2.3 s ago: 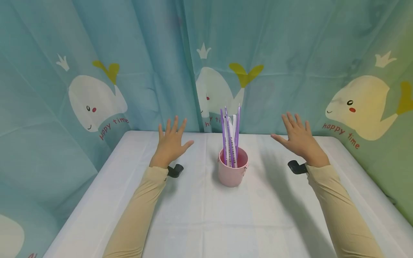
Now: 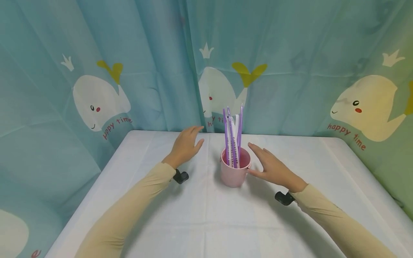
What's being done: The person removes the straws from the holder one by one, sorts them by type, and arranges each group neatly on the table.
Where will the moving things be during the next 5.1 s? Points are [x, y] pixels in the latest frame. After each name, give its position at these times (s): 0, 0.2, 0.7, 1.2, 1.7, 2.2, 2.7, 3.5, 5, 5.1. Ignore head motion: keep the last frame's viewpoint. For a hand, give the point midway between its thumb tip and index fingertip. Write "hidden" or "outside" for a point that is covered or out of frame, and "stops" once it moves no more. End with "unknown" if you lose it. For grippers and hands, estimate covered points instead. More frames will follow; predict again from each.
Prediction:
purple straw in clear wrapper: [226, 138] [226, 138] [226, 138] [226, 138] [226, 138] [226, 138] [228, 139] [228, 138] [221, 118] [220, 116]
left hand: [203, 134] [208, 132] [216, 133] [222, 132] [226, 134] [226, 134] [228, 136] [228, 137] [221, 110] [219, 107]
right hand: [248, 158] [245, 161] [244, 160] [245, 163] [245, 165] [246, 166] [243, 165] stops

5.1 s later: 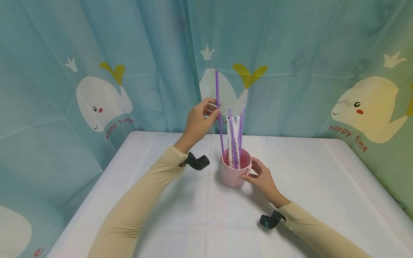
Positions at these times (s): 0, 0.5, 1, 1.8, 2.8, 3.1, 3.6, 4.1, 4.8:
purple straw in clear wrapper: [220, 117] [203, 111] [178, 122] [145, 145] [134, 170] [135, 172] stops
left hand: [219, 108] [203, 103] [179, 113] [148, 132] [140, 159] [141, 161] stops

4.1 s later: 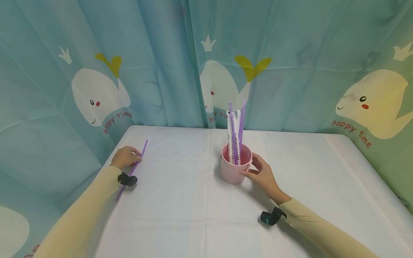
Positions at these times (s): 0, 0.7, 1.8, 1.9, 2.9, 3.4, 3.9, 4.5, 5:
left hand: [139, 159] [139, 160] [138, 151] [140, 150] [166, 139] [190, 131] [217, 126] [233, 129] [241, 133]

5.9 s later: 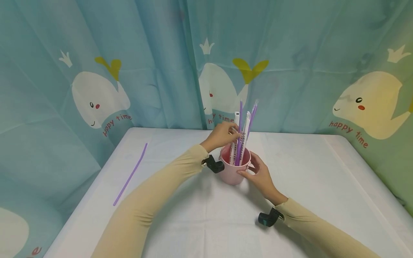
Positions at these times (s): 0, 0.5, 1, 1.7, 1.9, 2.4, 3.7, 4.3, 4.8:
purple straw in clear wrapper: [240, 134] [236, 127] [231, 117] [213, 104] [206, 107] [187, 118] [138, 151] [128, 160] [126, 167]
left hand: [240, 135] [237, 126] [232, 112] [214, 97] [206, 99] [188, 109] [141, 140] [130, 153] [129, 159]

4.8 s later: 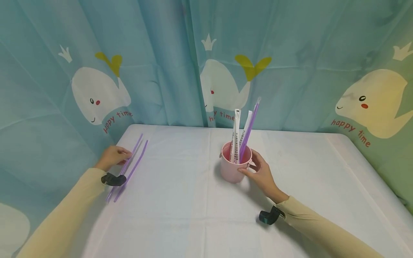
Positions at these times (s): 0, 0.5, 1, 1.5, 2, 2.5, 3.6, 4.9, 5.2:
left hand: [129, 156] [129, 159] [130, 160] [128, 161] [127, 161] [128, 158] [163, 145] [222, 132] [228, 129]

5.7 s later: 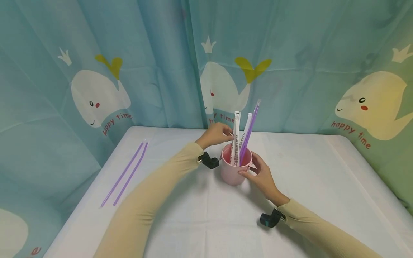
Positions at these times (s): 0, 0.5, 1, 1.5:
white paper-wrapped straw: [235, 138] [235, 138] [234, 134] [229, 127]
left hand: [234, 136] [235, 142] [234, 135] [230, 123]

